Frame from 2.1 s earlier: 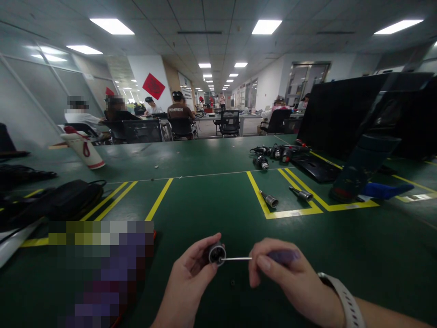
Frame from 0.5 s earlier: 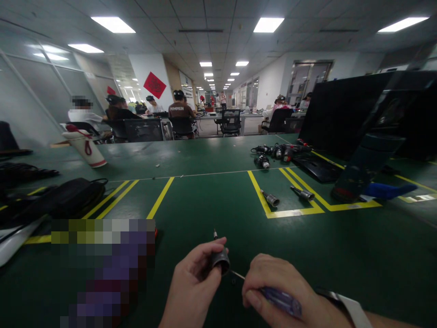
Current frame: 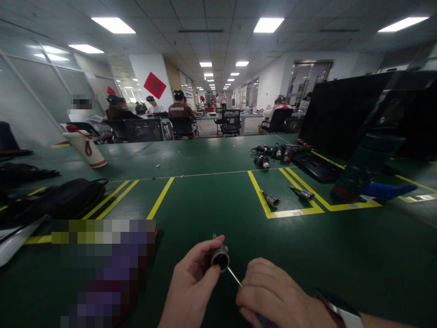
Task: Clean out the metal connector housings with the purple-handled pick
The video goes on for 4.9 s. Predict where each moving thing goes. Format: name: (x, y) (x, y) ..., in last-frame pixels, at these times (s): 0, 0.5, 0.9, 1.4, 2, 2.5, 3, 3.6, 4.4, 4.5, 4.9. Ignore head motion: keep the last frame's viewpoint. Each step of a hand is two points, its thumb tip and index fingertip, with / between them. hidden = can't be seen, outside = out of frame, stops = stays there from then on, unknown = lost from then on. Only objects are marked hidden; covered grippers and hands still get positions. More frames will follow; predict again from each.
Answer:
purple-handled pick: (251, 301) (262, 294) (262, 299) (265, 284) (262, 288) (263, 298) (260, 307) (258, 306) (257, 271) (257, 267) (262, 254)
left hand: (222, 260)/(223, 245) (222, 259)/(222, 243) (222, 262)/(221, 245) (222, 264)/(224, 248) (223, 269)/(227, 249) (220, 265)/(224, 251) (221, 263)/(227, 253) (223, 261)/(226, 250) (219, 257)/(220, 239) stops
right hand: (244, 304)/(238, 317) (249, 297)/(240, 310) (249, 301)/(240, 313) (251, 287)/(245, 302) (250, 289)/(244, 302) (248, 299)/(241, 316) (246, 305)/(243, 327) (248, 301)/(245, 324) (243, 277)/(247, 288) (243, 272)/(247, 281) (258, 253)/(257, 269)

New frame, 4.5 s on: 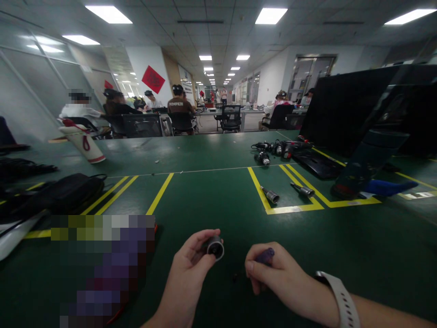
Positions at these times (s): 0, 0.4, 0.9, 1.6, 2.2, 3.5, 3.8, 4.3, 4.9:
purple-handled pick: (257, 261) (262, 249) (261, 279) (257, 296) (245, 262) (287, 188) (271, 195) (252, 251) (259, 243)
metal connector housing: (215, 248) (215, 249) (222, 255) (220, 263) (230, 262) hidden (298, 191) stops
metal connector housing: (270, 194) (270, 194) (270, 194) (270, 194) (270, 194) (270, 194) (265, 197) (247, 268) (233, 263)
left hand: (219, 251)/(219, 234) (217, 252)/(219, 236) (223, 258)/(225, 244) (220, 256)/(230, 249) (230, 267)/(229, 240) (236, 278)/(240, 255) (233, 277)/(240, 253) (235, 279)/(244, 248) (216, 275)/(234, 271)
right hand: (242, 267)/(247, 275) (258, 249)/(256, 264) (249, 282)/(242, 296) (248, 296)/(240, 314) (240, 293)/(232, 272) (278, 195)/(276, 188) (263, 204)/(262, 197) (245, 288)/(238, 256) (252, 244)/(244, 241)

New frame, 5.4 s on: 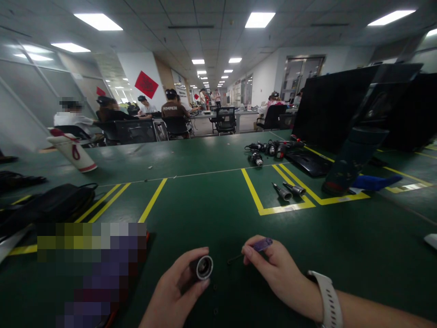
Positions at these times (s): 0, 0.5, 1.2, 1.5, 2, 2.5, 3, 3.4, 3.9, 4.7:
purple-handled pick: (251, 250) (248, 250) (246, 310) (240, 315) (238, 318) (244, 300) (226, 327) (238, 282) (250, 284) (247, 296)
metal connector housing: (203, 267) (206, 267) (207, 278) (207, 279) (207, 280) (205, 273) (207, 274) (204, 274) (205, 273) (206, 277)
left hand: (206, 278)/(210, 252) (209, 281)/(209, 252) (213, 277)/(214, 261) (213, 281)/(213, 266) (211, 280)/(215, 268) (208, 274)/(210, 255) (209, 277)/(212, 256) (208, 272)/(211, 254) (210, 275)/(213, 254) (209, 279)/(213, 263)
right hand: (245, 248)/(244, 261) (246, 236)/(243, 251) (233, 320)/(224, 315) (229, 327)/(225, 321) outside (233, 306)/(234, 317) outside (229, 273)/(231, 283) (243, 290)/(230, 295) (238, 306)/(223, 304)

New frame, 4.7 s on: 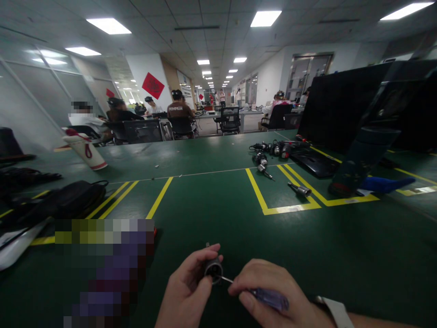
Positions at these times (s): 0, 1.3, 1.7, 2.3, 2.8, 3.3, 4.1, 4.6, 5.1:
purple-handled pick: (251, 291) (253, 288) (254, 298) (249, 305) (253, 303) (244, 282) (247, 270) (242, 304) (235, 307)
metal connector housing: (213, 269) (218, 269) (217, 274) (216, 276) (214, 273) (207, 261) (206, 262) (208, 265) (208, 269)
left hand: (214, 274)/(218, 258) (219, 273)/(221, 256) (216, 271)/(223, 259) (216, 273)/(225, 262) (214, 271)/(221, 261) (210, 262)/(213, 246) (209, 263)/(212, 245) (212, 271)/(215, 250) (214, 271)/(219, 257)
right hand: (243, 299)/(228, 296) (243, 293)/(230, 295) (242, 303)/(229, 303) (239, 308)/(225, 309) (244, 303)/(233, 310) (237, 284)/(232, 292) (238, 263)/(239, 276) (235, 307)/(223, 305) (232, 324)/(227, 318)

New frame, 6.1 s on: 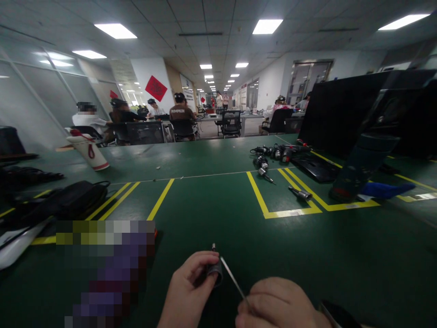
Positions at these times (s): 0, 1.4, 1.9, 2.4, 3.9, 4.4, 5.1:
purple-handled pick: hidden (282, 204) (255, 227) (253, 269) (250, 259) (253, 261) (251, 259)
metal connector housing: (214, 271) hidden (199, 169) stops
metal connector housing: (302, 195) (267, 205) (216, 253) (219, 261) (217, 263) stops
left hand: (217, 273)/(221, 264) (252, 233)/(255, 206) (227, 254)/(222, 255) (227, 259)/(222, 265) (229, 261)/(222, 269) stops

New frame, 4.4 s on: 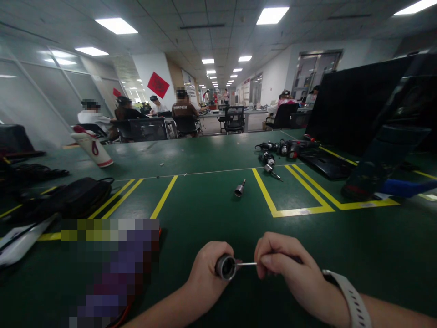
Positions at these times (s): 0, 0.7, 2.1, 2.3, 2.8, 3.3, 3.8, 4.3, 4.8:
purple-handled pick: (265, 264) (262, 261) (260, 258) (263, 257) (260, 260) (271, 273) (270, 267) (263, 262) (263, 264)
right hand: (263, 261)/(263, 276) (262, 255)/(261, 268) (262, 251)/(259, 260) (263, 252)/(261, 263) (262, 253)/(259, 262) (268, 271)/(269, 293) (266, 262)/(269, 284) (259, 259)/(257, 274) (259, 260)/(256, 276)

